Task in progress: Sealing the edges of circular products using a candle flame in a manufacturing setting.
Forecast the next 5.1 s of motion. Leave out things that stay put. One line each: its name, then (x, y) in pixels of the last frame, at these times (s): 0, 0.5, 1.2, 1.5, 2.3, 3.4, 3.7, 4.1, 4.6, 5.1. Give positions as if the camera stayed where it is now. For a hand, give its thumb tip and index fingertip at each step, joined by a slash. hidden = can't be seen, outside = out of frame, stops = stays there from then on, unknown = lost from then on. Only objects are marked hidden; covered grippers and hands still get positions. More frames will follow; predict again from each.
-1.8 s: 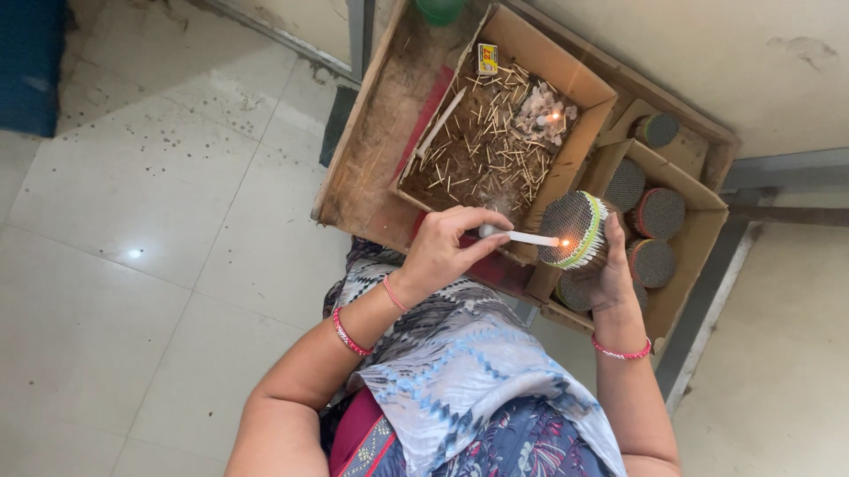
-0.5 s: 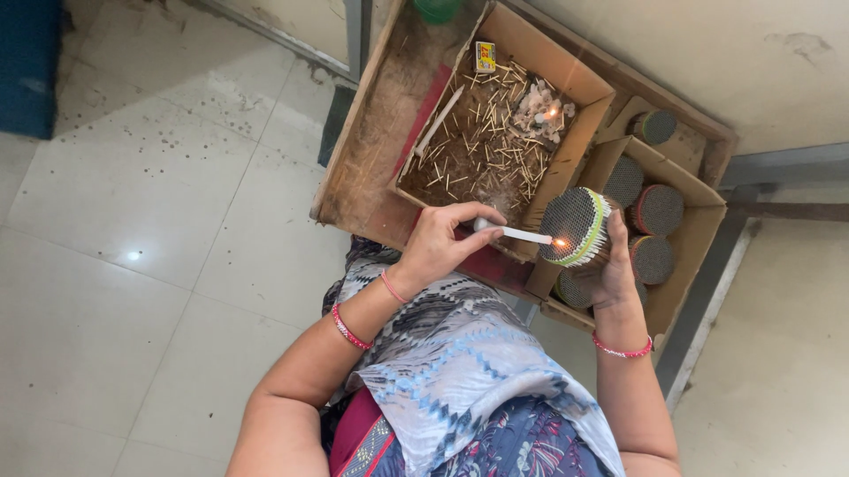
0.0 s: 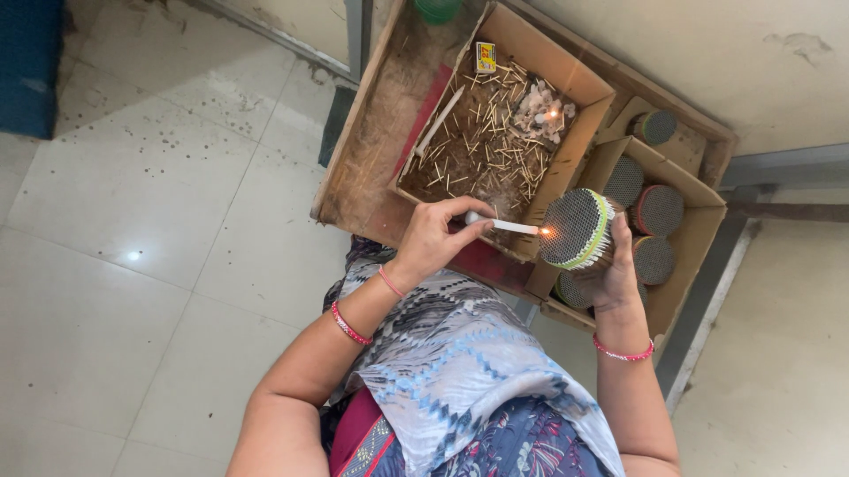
white candle: (504, 225) (518, 238) (523, 242) (515, 237) (504, 225) (513, 214) (513, 220) (519, 239) (515, 235) (512, 243)
left hand: (489, 224)/(489, 216) (503, 239)/(505, 228) (505, 241)/(508, 229) (501, 237)/(502, 226) (490, 224)/(491, 216) (498, 214)/(501, 204) (498, 221)/(501, 210) (504, 240)/(507, 227) (501, 237)/(504, 223) (499, 243)/(502, 231)
right hand: (625, 216)/(584, 205) (624, 214)/(583, 204) (628, 211)/(585, 200) (630, 211)/(589, 200) (632, 215)/(590, 201) (610, 221)/(568, 211) (617, 219)/(576, 208) (628, 211)/(587, 200) stops

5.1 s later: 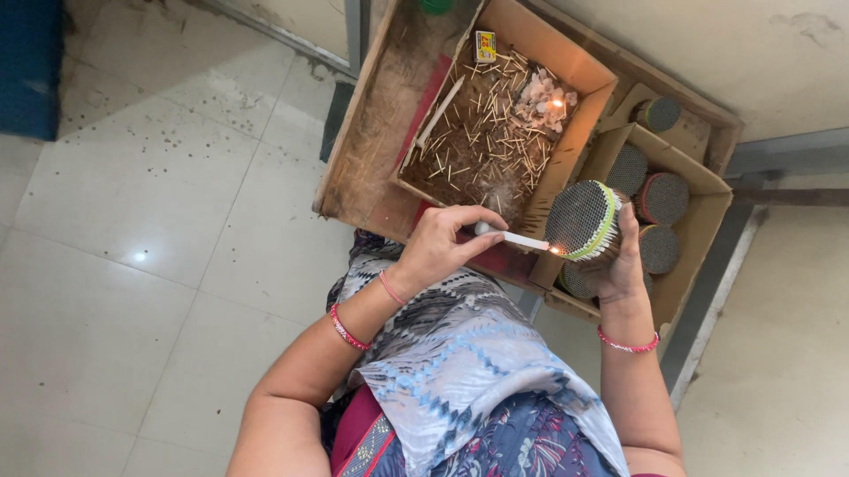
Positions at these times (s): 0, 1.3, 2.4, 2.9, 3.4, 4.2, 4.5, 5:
white candle: (512, 238) (515, 228) (507, 201) (498, 218) (511, 166) (559, 150) (582, 142) (605, 141)
round bundle of tubes with green band: (585, 221) (578, 227) (557, 241) (574, 230) (560, 229) (545, 212) (556, 211) (564, 191)
left hand: (499, 238)/(502, 226) (502, 228)/(504, 217) (493, 201)/(494, 190) (485, 217)/(486, 208) (489, 187)/(487, 175) (557, 134)/(550, 62) (580, 135)/(563, 51) (628, 161)/(628, 61)
right hand: (632, 207)/(590, 195) (623, 211)/(581, 201) (595, 225)/(560, 211) (621, 215)/(577, 202) (617, 226)/(546, 190) (577, 204)/(548, 171) (595, 201)/(561, 167) (586, 201)/(558, 167)

